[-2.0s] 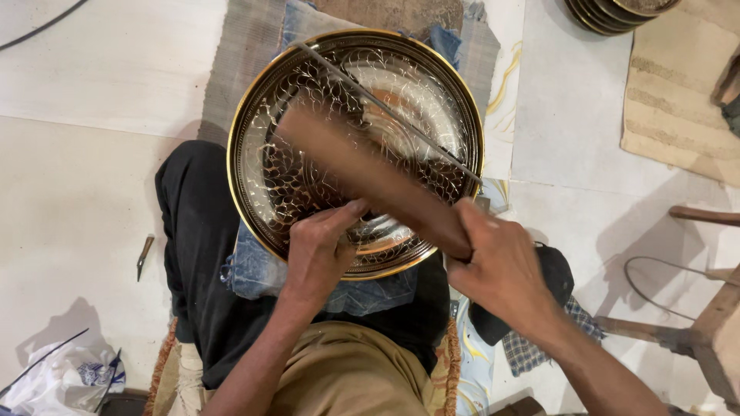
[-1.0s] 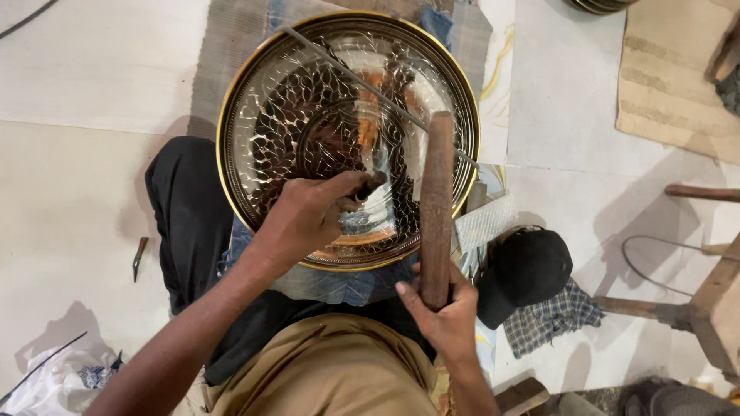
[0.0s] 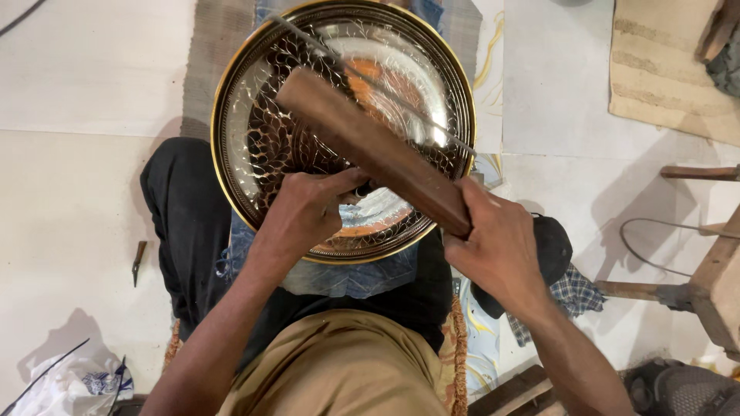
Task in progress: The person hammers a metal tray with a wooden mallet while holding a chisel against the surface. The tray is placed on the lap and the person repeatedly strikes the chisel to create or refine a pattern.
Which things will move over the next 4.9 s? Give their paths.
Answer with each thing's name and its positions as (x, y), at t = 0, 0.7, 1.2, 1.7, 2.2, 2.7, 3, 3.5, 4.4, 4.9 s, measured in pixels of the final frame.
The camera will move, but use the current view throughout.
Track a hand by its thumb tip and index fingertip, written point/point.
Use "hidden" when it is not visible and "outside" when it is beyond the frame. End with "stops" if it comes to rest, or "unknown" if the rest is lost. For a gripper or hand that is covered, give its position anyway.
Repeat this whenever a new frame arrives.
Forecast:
wooden mallet stick: (376, 155) (422, 139) (406, 159) (403, 170) (422, 161) (394, 137) (411, 130) (406, 140) (446, 135) (434, 153)
round engraved metal tray: (342, 131) (345, 133) (349, 133) (352, 136) (356, 132) (358, 130) (358, 129) (357, 132) (349, 135) (344, 138)
left hand: (335, 198)/(371, 168) (339, 198)/(372, 172) (334, 201)/(378, 172) (341, 194)/(379, 172) (331, 192)/(372, 172) (332, 191)/(378, 165) (331, 188)/(376, 164) (329, 192)/(371, 168) (323, 200)/(367, 174) (317, 197)/(364, 178)
right hand: (442, 232)/(445, 200) (442, 228)/(456, 208) (441, 234)/(451, 208) (449, 246)/(458, 214) (425, 244)/(437, 226) (441, 212)/(449, 184) (435, 216)/(450, 196) (441, 217)/(452, 195) (427, 216)/(439, 197) (424, 229)/(439, 209)

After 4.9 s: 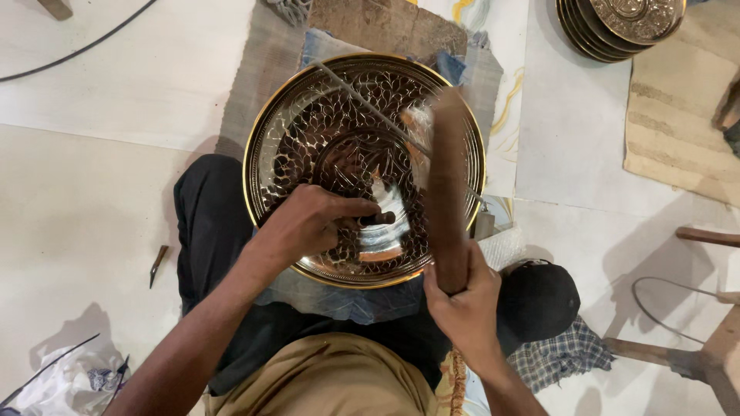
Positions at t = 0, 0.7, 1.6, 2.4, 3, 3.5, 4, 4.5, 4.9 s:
wooden mallet stick: (447, 192) (415, 222) (401, 191) (368, 203) (379, 162) (371, 198) (510, 151) (477, 186) (450, 170)
small dark chisel: (377, 218) (371, 211) (371, 224) (358, 233) (375, 223) (370, 227) (355, 209) (391, 239) (387, 243)
round engraved metal tray: (363, 170) (362, 170) (351, 167) (352, 167) (352, 168) (353, 169) (359, 167) (358, 164) (351, 159)
left hand: (331, 222)/(378, 208) (334, 224)/(375, 199) (343, 236)/(369, 208) (343, 238)/(368, 206) (343, 239)/(368, 211) (344, 240)/(371, 207) (359, 235)/(363, 202) (359, 262)/(390, 228) (356, 263)/(381, 232)
right hand: (431, 264)/(447, 247) (433, 299)/(447, 284) (444, 270)/(451, 244) (454, 274)/(458, 224) (447, 259)/(457, 226) (459, 274)/(465, 236) (458, 225)/(476, 224) (435, 260)/(450, 249) (438, 262)/(455, 247)

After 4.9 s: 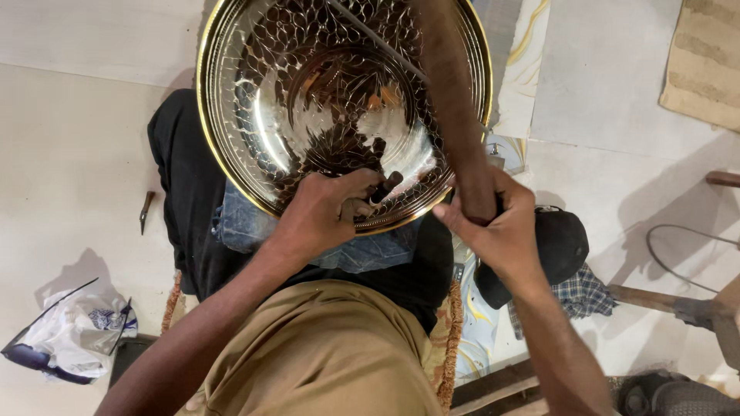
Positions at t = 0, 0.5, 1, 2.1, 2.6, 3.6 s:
wooden mallet stick: (456, 104) (391, 150) (391, 147) (411, 153) (392, 154) (410, 133)
round engraved metal tray: (343, 92) (340, 94) (337, 97) (333, 99) stops
left hand: (352, 209)/(378, 176) (345, 213)/(374, 181) (340, 218)/(372, 182) (340, 219)/(376, 182) (342, 217)/(375, 180) (350, 209)/(374, 173)
right hand: (438, 209)/(457, 193) (464, 224)/(465, 187) (459, 224)/(465, 198) (423, 239)/(440, 217) (459, 228)/(466, 198) (429, 223)/(446, 198)

